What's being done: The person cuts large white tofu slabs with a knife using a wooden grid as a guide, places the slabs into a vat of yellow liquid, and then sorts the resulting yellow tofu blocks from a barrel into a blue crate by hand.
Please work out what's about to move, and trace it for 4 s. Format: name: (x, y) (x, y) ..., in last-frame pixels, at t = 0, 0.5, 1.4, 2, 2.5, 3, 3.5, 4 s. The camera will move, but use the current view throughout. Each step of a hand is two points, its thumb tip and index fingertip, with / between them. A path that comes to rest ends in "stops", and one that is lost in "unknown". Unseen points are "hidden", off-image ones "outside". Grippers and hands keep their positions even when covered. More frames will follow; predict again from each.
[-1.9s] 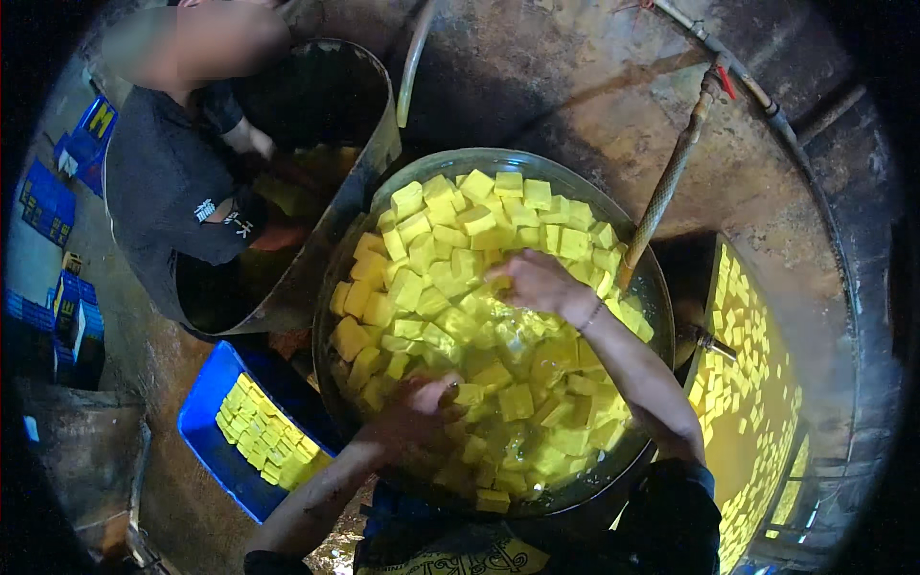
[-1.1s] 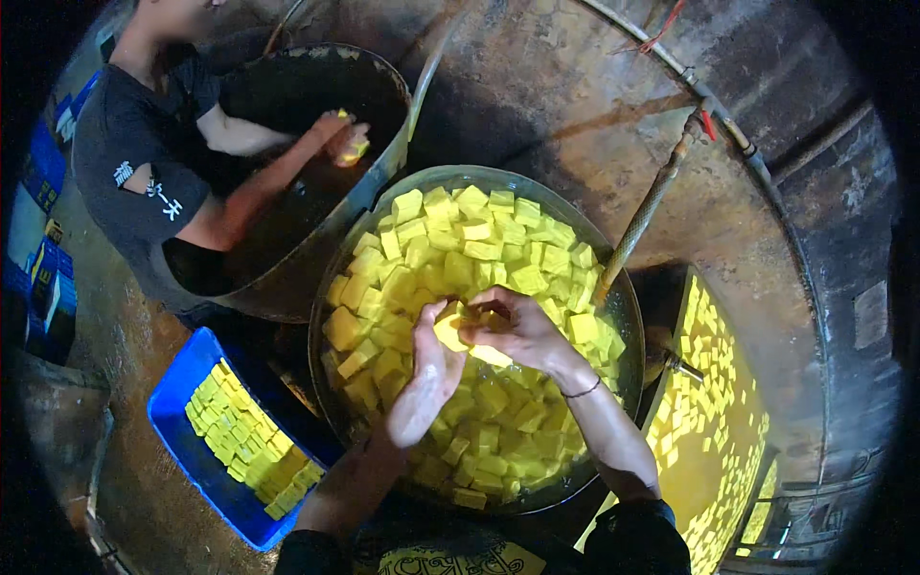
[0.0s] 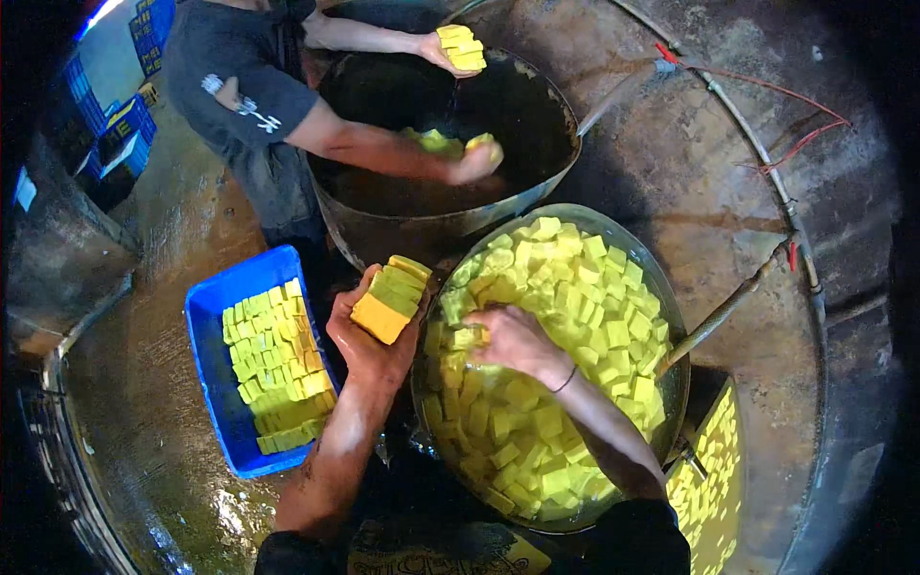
stack of yellow tofu blocks: (390, 299) (351, 337) (331, 403) (325, 413) hidden hidden hidden hidden
stack of yellow tofu blocks: hidden hidden hidden hidden hidden hidden (488, 353) (541, 324)
left hand: (357, 291)/(373, 271) (322, 330)/(342, 308) (285, 397)/(314, 389) (315, 423)/(321, 424) (348, 351)/(345, 327) (457, 365)/(497, 358) (473, 353)/(492, 343) (542, 298)/(556, 306)
right hand: (476, 350)/(472, 329) (408, 377)/(411, 355) (334, 419)/(322, 407) (318, 398)/(323, 384) (467, 423)/(479, 391) (539, 398)/(533, 383) (563, 320)/(569, 320) (596, 342)/(597, 328)

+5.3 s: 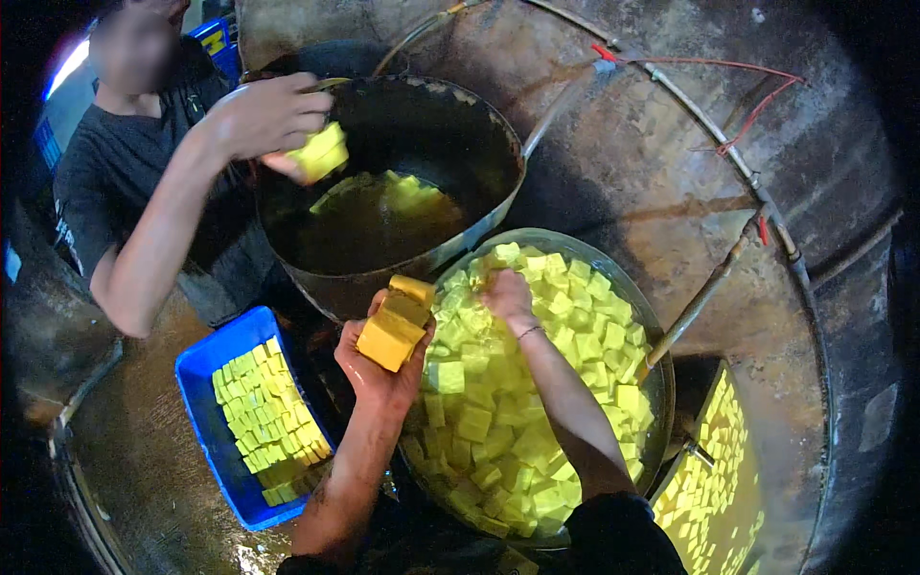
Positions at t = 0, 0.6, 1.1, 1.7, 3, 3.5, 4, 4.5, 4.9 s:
stack of yellow tofu blocks: (395, 323) (316, 381) (284, 453) (338, 470) hidden hidden hidden hidden hidden
stack of yellow tofu blocks: hidden hidden hidden hidden (492, 361) (507, 350) (533, 346) (507, 328) (392, 307)
left hand: (361, 319)/(382, 290) (286, 377)/(305, 356) (274, 433)/(291, 418) (317, 446)/(336, 445) (483, 372)/(505, 352) (498, 363)/(515, 340) (523, 315)/(538, 325) (475, 305)/(500, 296) (359, 298)/(377, 270)
right hand: (479, 295)/(495, 286) (400, 387)/(397, 365) (269, 458)/(259, 410) (342, 455)/(347, 444) (534, 398)/(530, 367) (548, 319)/(552, 301) (552, 356)/(554, 342) (526, 302)/(523, 291) (498, 319)/(499, 301)

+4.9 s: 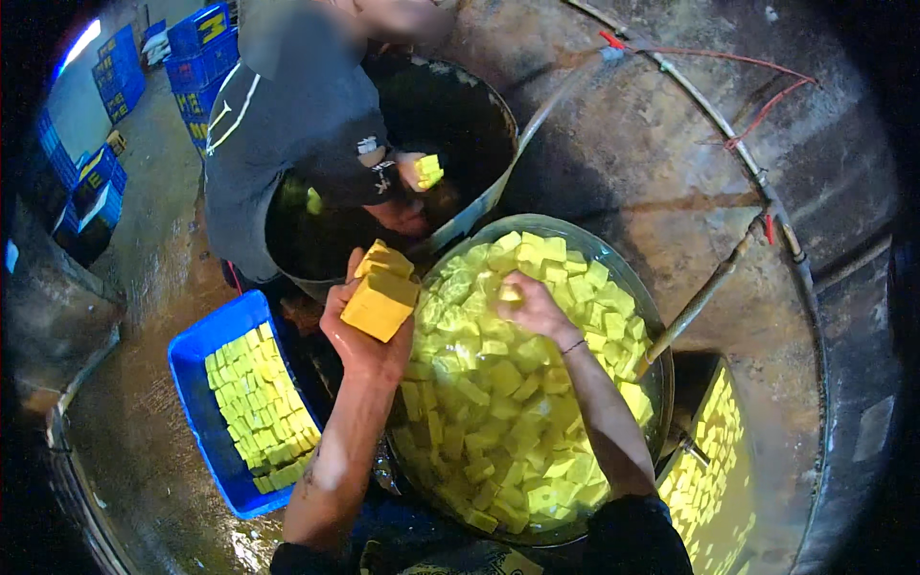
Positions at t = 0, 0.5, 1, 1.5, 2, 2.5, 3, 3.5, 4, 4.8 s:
stack of yellow tofu blocks: (381, 292) (342, 319) (313, 375) (281, 448) hidden hidden hidden hidden hidden hidden
stack of yellow tofu blocks: hidden hidden hidden hidden hidden hidden hidden hidden (490, 379) (526, 351)
left hand: (347, 283)/(366, 253) (307, 311)/(325, 282) (284, 374)/(298, 346) (269, 428)/(284, 411) (214, 460)/(223, 455) (275, 458)/(273, 449) (458, 439)/(486, 424) (466, 397)/(486, 390) (488, 388)/(503, 376) (507, 323)/(529, 325)
right hand: (494, 306)/(495, 287) (475, 330)/(460, 312) (346, 410)/(348, 384) (262, 459)/(258, 395) (267, 471)/(275, 456) (280, 482)/(282, 457) (505, 452)/(516, 444) (546, 417)/(551, 406) (557, 359)/(558, 350) (535, 332)/(550, 311)

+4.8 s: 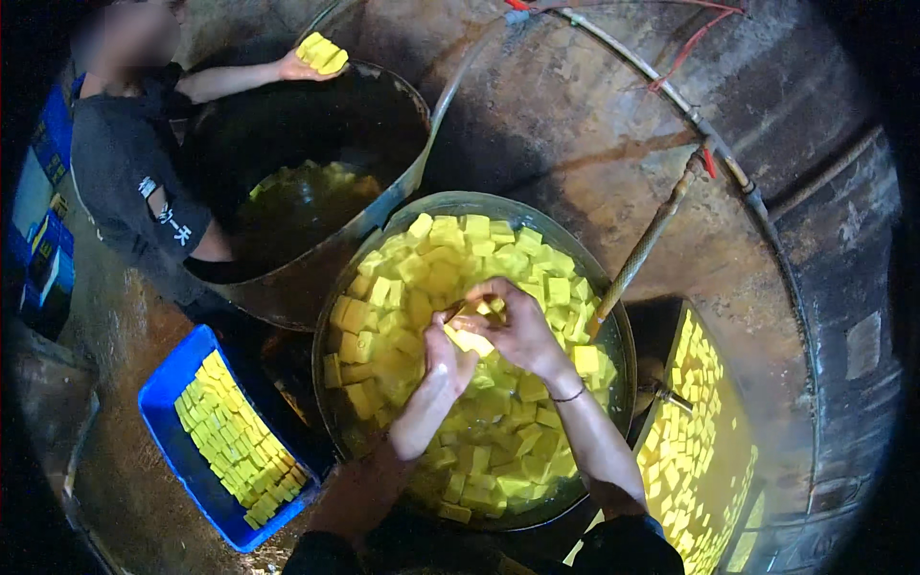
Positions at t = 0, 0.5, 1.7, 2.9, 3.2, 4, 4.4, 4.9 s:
stack of yellow tofu blocks: (466, 335) (311, 312) (259, 471) hidden hidden hidden hidden hidden
stack of yellow tofu blocks: hidden hidden hidden hidden hidden (428, 331) (461, 317) (466, 319)
left hand: (444, 310)/(466, 308) (280, 310)/(299, 280) (230, 449)/(253, 431) (275, 415)/(270, 401) (385, 390)/(438, 370) (427, 318)/(433, 316) (454, 292)/(470, 290) (434, 300)/(457, 291)
right hand: (466, 315)/(481, 291) (384, 302)/(389, 288) (246, 480)/(241, 453) (354, 451)/(349, 424) (461, 398)/(457, 374) (489, 303)/(502, 290) (498, 326)/(499, 313) (476, 294)/(472, 295)

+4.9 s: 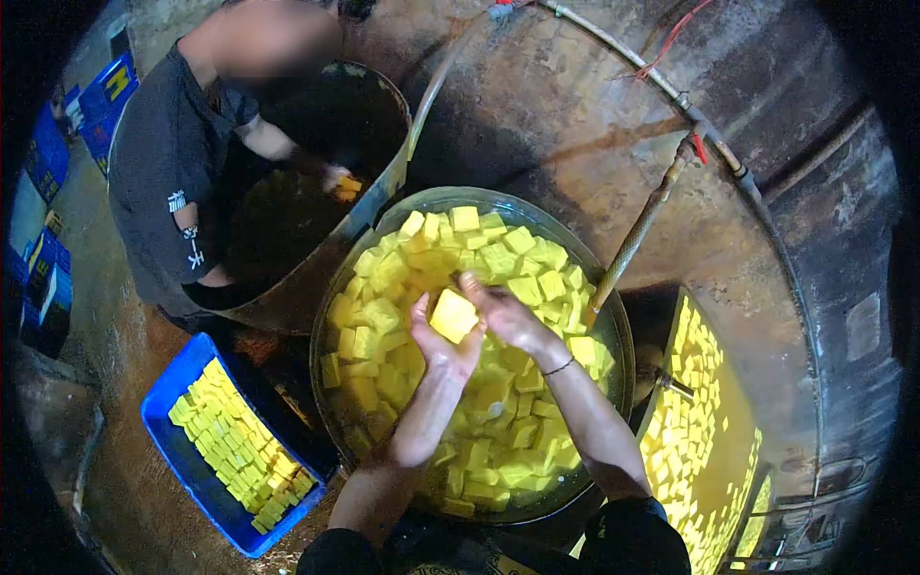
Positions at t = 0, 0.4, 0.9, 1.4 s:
stack of yellow tofu blocks: (454, 315) (347, 286) (278, 326) (256, 399)
left hand: (421, 298)/(444, 286) (310, 276)/(337, 257) (240, 320)/(257, 294) (227, 399)/(240, 376)
right hand: (462, 289)/(459, 290) (488, 330)/(481, 310) (389, 314)/(392, 312) (321, 401)/(315, 375)

